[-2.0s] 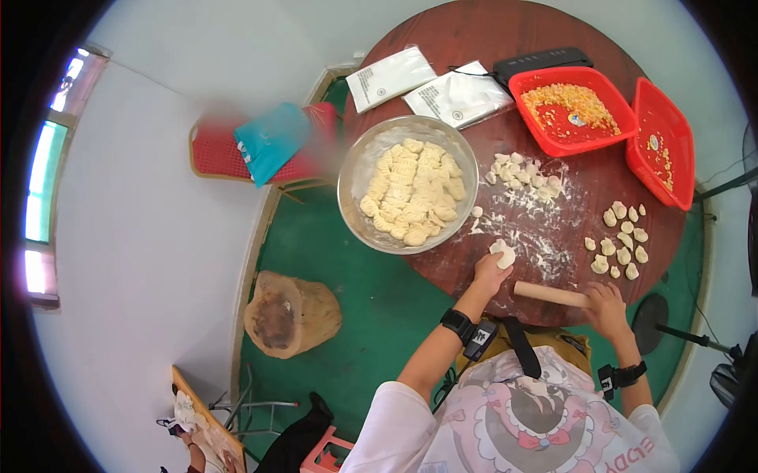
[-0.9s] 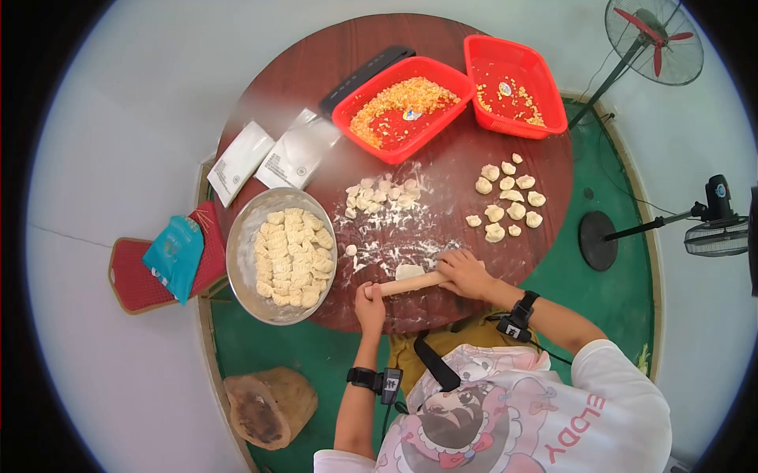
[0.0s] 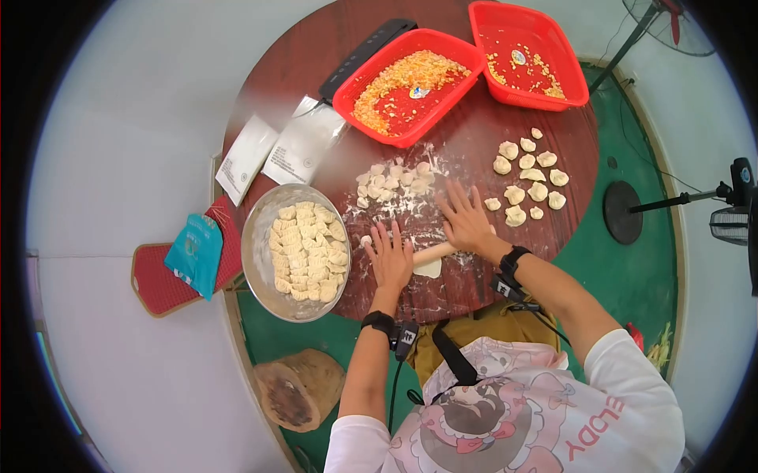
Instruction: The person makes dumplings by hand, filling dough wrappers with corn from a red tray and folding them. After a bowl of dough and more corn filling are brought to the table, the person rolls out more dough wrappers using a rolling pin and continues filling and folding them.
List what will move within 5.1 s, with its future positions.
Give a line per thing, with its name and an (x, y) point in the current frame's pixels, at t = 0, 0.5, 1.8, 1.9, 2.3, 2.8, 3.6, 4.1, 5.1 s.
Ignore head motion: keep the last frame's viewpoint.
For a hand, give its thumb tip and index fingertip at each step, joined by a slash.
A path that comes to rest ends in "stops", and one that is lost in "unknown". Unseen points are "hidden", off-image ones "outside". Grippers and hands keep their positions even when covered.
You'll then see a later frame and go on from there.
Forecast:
wooden rolling pin: (441, 251) (441, 255) (452, 273) (449, 271) (440, 255) (449, 264) (444, 299) (441, 314) (435, 321)
flat dough wrapper: (429, 267) (429, 267) (431, 281) (428, 278) (416, 266) (428, 275) (440, 306) (439, 321) (438, 312)
left hand: (409, 244)/(393, 222) (412, 252)/(396, 229) (423, 291)/(399, 273) (425, 288)/(398, 269) (404, 258)/(394, 242) (423, 275)/(422, 269) (427, 294)/(434, 288) (429, 310)/(443, 298) (430, 301)/(440, 299)
right hand: (449, 221)/(441, 194) (445, 232)/(436, 206) (454, 284)/(449, 253) (451, 279)/(446, 248) (436, 241)/(434, 214) (452, 274)/(446, 255) (463, 298)/(469, 286) (471, 307)/(470, 295) (467, 311)/(467, 300)

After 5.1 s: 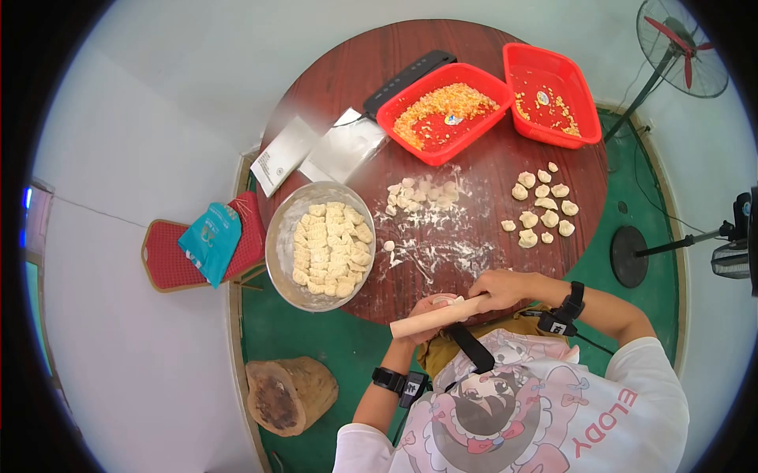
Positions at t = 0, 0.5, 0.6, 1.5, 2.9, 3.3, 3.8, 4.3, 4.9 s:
wooden rolling pin: (450, 315) (467, 287) (467, 284) (485, 234) (484, 218) (479, 224) (480, 236) (461, 284) (456, 275)
flat dough wrapper: (455, 305) (458, 305) (460, 305) (429, 291) (454, 265) (450, 282) stops
left hand: (446, 299)/(455, 299) (451, 294)/(456, 286) (454, 295)/(461, 287) (414, 287)/(421, 278) (440, 269)/(444, 266) (442, 284)/(443, 283) (432, 284)/(429, 277) (407, 281)/(407, 280) (424, 279)/(409, 262)
right hand: (480, 308)/(481, 301) (476, 307)/(487, 311) (476, 304)/(487, 309) (475, 236)/(483, 233) (459, 260)/(463, 273) (474, 255)/(488, 250) (498, 261)/(506, 250) (488, 288)/(488, 276) (466, 276)/(466, 249)

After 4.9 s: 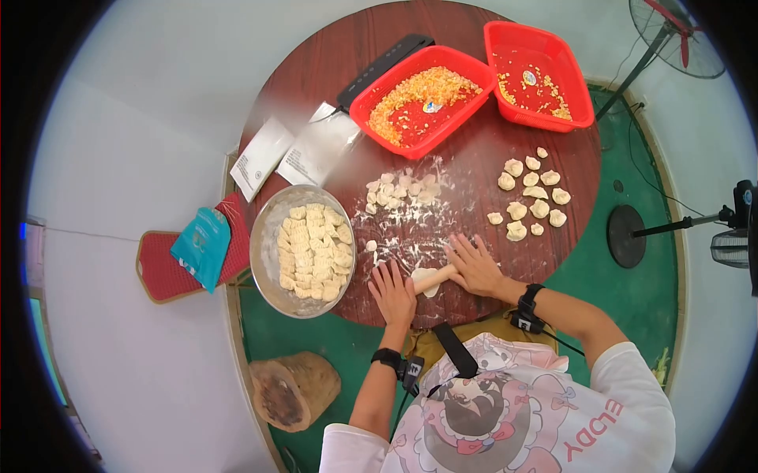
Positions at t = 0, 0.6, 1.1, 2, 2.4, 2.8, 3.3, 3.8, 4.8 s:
wooden rolling pin: (439, 277) (438, 273) (428, 263) (444, 281) (454, 297) (454, 305) (451, 310) (471, 313) (450, 282)
flat dough wrapper: (425, 281) (425, 281) (425, 281) (435, 290) (447, 301) (450, 305) (439, 306) (448, 283) (433, 283)
left hand: (409, 280)/(392, 262) (410, 279)/(396, 261) (395, 255)/(377, 238) (420, 286)/(419, 284) (436, 299)/(438, 297) (441, 295)/(444, 301) (437, 300)/(439, 301) (434, 277)/(438, 279) (418, 293)/(404, 275)
right hand: (451, 276)/(449, 248) (450, 273)/(447, 244) (430, 246)/(430, 215) (454, 279)/(448, 266) (473, 296)/(464, 284) (477, 301)/(467, 288) (477, 307)/(467, 293) (497, 306)/(486, 295) (454, 277)/(453, 254)

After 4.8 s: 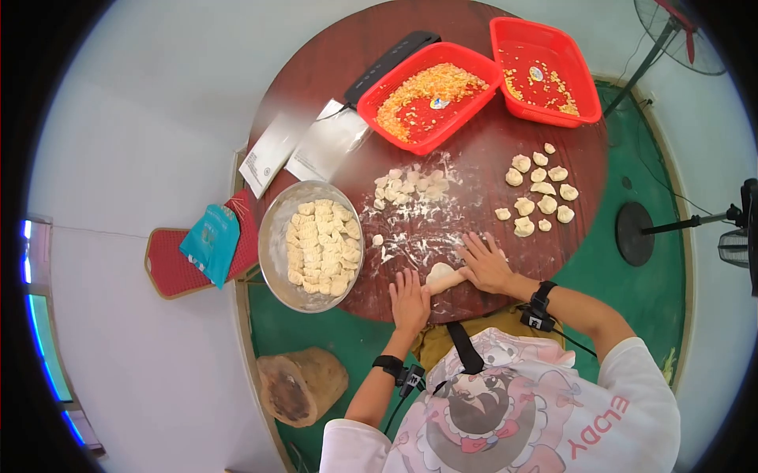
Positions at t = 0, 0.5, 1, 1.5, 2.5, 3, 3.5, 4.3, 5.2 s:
wooden rolling pin: (457, 277) (453, 275) (455, 276) (445, 266) (462, 283) (475, 281) (470, 280) (463, 272) (463, 272)
flat dough wrapper: (441, 276) (441, 276) (441, 276) (441, 276) (448, 282) (458, 265) (441, 252) (464, 263) (484, 195)
left hand: (426, 288)/(411, 270) (425, 282)/(412, 263) (424, 283)/(409, 265) (410, 259)/(391, 242) (446, 284)/(435, 294) (453, 269)/(454, 269) (441, 258)/(431, 235) (456, 266)/(446, 241) (389, 248)/(383, 238)
right hand: (462, 272)/(460, 249) (455, 270)/(449, 242) (455, 272)/(448, 244) (441, 248)/(436, 219) (477, 278)/(470, 270) (490, 277)/(482, 269) (483, 279)/(478, 269) (472, 259)/(468, 259) (492, 206)/(491, 207)

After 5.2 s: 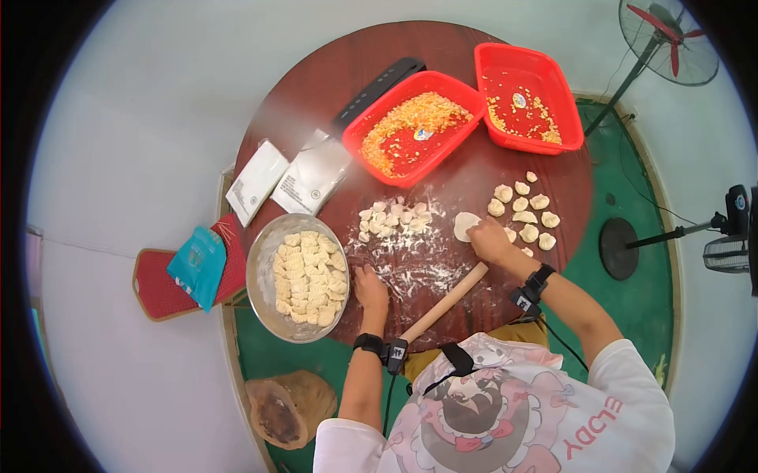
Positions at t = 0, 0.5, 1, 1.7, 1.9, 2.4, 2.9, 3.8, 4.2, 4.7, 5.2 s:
small dough piece: (366, 270) (454, 273) (489, 223) stops
small dough lump: hidden hidden (413, 243) (412, 239) (423, 257) (417, 273) hidden hidden (422, 290) (405, 291) (397, 300)
left hand: (374, 279)/(369, 270) (452, 278)/(455, 278) (419, 248)/(409, 236) (416, 242)/(405, 236) (419, 251)/(426, 257) (411, 262)/(428, 261) (418, 267)/(442, 255) (407, 259)/(429, 254) (420, 266)/(432, 258) (398, 281)/(407, 291) (397, 301)/(401, 291)
right hand: (474, 238)/(473, 239) (458, 280)/(457, 273) (487, 227)/(491, 225) (465, 246)/(468, 242) (440, 260)/(437, 245) (419, 277)/(416, 253) (396, 291)/(384, 256) (405, 296)/(394, 269) (403, 284)/(395, 258) (426, 301)/(422, 284) (447, 318)/(441, 304)

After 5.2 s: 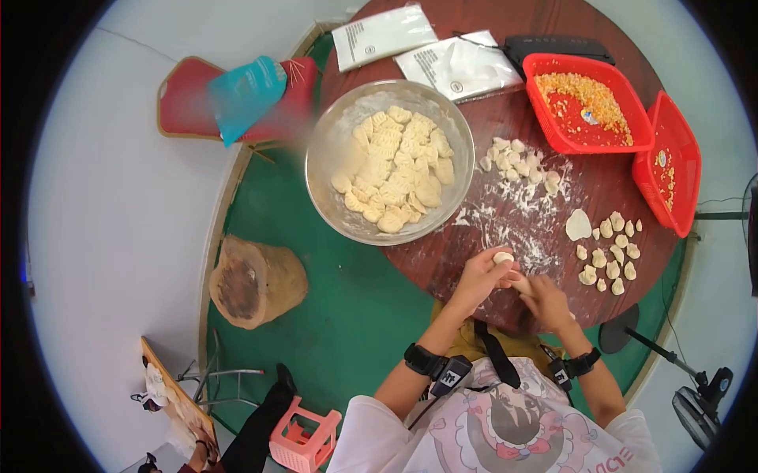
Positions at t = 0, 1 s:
wooden rolling pin: (529, 293) (538, 275)
small dough lump: (503, 258) (507, 281)
left hand: (508, 260)/(510, 249) (515, 282)/(513, 274)
right hand: (523, 301)/(527, 285) (538, 292)/(548, 277)

